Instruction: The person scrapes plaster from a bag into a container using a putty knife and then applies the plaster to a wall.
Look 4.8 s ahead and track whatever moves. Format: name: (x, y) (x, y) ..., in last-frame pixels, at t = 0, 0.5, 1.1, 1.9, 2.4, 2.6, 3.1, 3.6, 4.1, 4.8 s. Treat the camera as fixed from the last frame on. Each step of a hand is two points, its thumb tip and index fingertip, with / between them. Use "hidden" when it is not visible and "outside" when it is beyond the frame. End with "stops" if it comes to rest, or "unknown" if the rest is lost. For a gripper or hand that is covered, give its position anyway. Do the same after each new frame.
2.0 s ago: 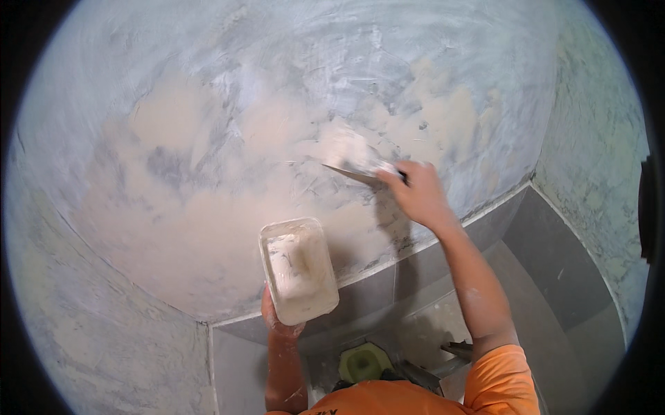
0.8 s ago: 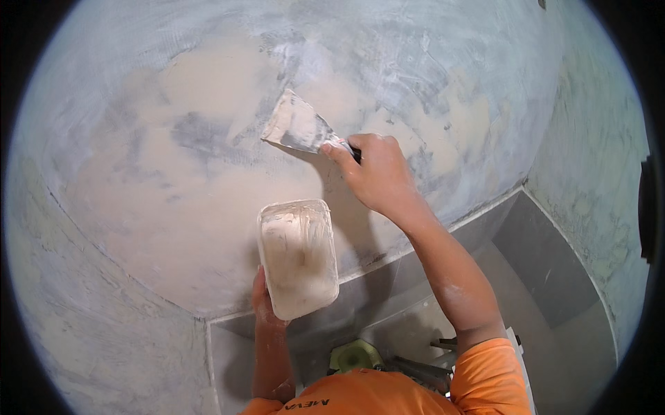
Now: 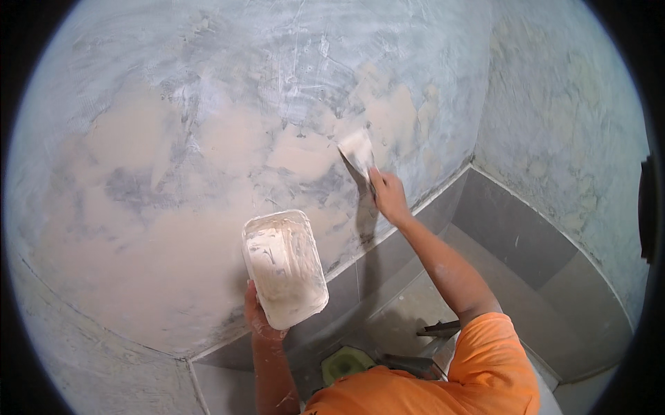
white plastic plaster tub: (285, 269) (298, 259) (300, 247) (292, 229) (293, 229) (298, 228) (290, 230) stops
metal putty knife: (361, 157) (368, 130) (374, 53) (364, 20) (379, 111) (356, 10) (387, 132) (343, 73) (327, 7) (313, 17)
left hand: (247, 283)/(267, 262) (259, 272)/(282, 252) (263, 262)/(286, 242) (248, 249)/(271, 227) (248, 245)/(275, 226) (251, 243)/(280, 225) (245, 246)/(270, 225) (240, 251)/(265, 228) (242, 247)/(269, 220) (240, 248)/(268, 221)
right hand: (375, 171)/(377, 193) (384, 150)/(377, 174) (384, 66)/(386, 100) (381, 61)/(385, 40) (404, 140)/(407, 121) (384, 60)/(389, 45) (415, 151)/(417, 136) (365, 113)/(367, 105) (375, 51)/(374, 36) (373, 59)/(369, 45)

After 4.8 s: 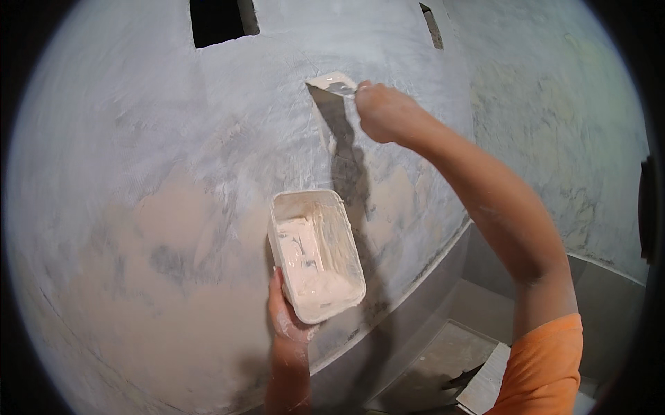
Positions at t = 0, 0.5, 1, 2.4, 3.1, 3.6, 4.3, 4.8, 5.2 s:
white plastic plaster tub: (317, 255) (311, 256) (307, 255) (307, 264) (301, 261) (305, 258) (301, 261) (311, 274) (303, 276)
metal putty knife: (339, 86) (370, 147) (398, 208) (370, 224) (363, 231) (333, 143) (339, 176) (375, 212) (373, 248)
left hand: (272, 270)/(299, 250) (266, 273)/(289, 254) (263, 273)/(286, 252) (267, 280)/(286, 264) (265, 281)/(282, 257) (268, 281)/(284, 257) (263, 280)/(279, 260) (279, 287)/(298, 273) (270, 292)/(288, 277)
right hand: (380, 116)/(377, 107) (403, 175)/(400, 164) (419, 231)/(420, 220) (391, 231)/(393, 227) (386, 237)/(386, 234) (356, 168)/(356, 172) (359, 198)/(363, 203) (396, 228)/(400, 227) (389, 253)/(391, 261)

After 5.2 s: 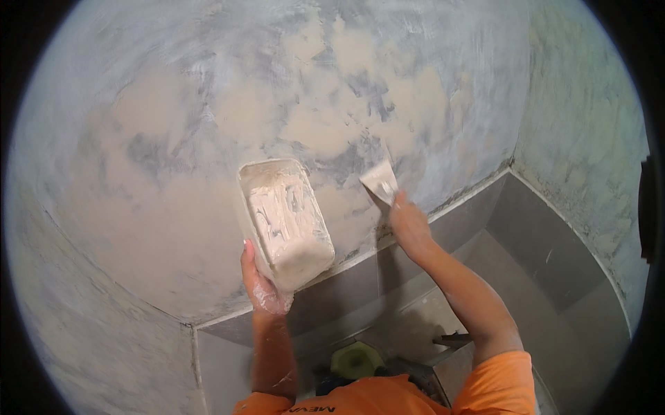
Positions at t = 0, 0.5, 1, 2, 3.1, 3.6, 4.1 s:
white plastic plaster tub: (285, 223) (338, 247) (341, 239) (365, 247) (363, 223) (359, 227) (368, 246)
metal putty knife: (383, 186) (402, 246) (402, 281) (420, 252) (398, 238) (385, 260) (404, 229)
left hand: (244, 242)/(270, 221) (300, 252)/(330, 236) (301, 248)/(334, 224) (347, 261)/(336, 218) (323, 229)/(355, 212) (335, 229)/(349, 217) (335, 249)/(361, 234)
right hand: (400, 196)/(403, 203) (418, 263)/(409, 275) (417, 288)/(428, 301) (451, 275)/(447, 262) (425, 259)/(424, 247) (404, 274)/(410, 284) (425, 257)/(421, 261)

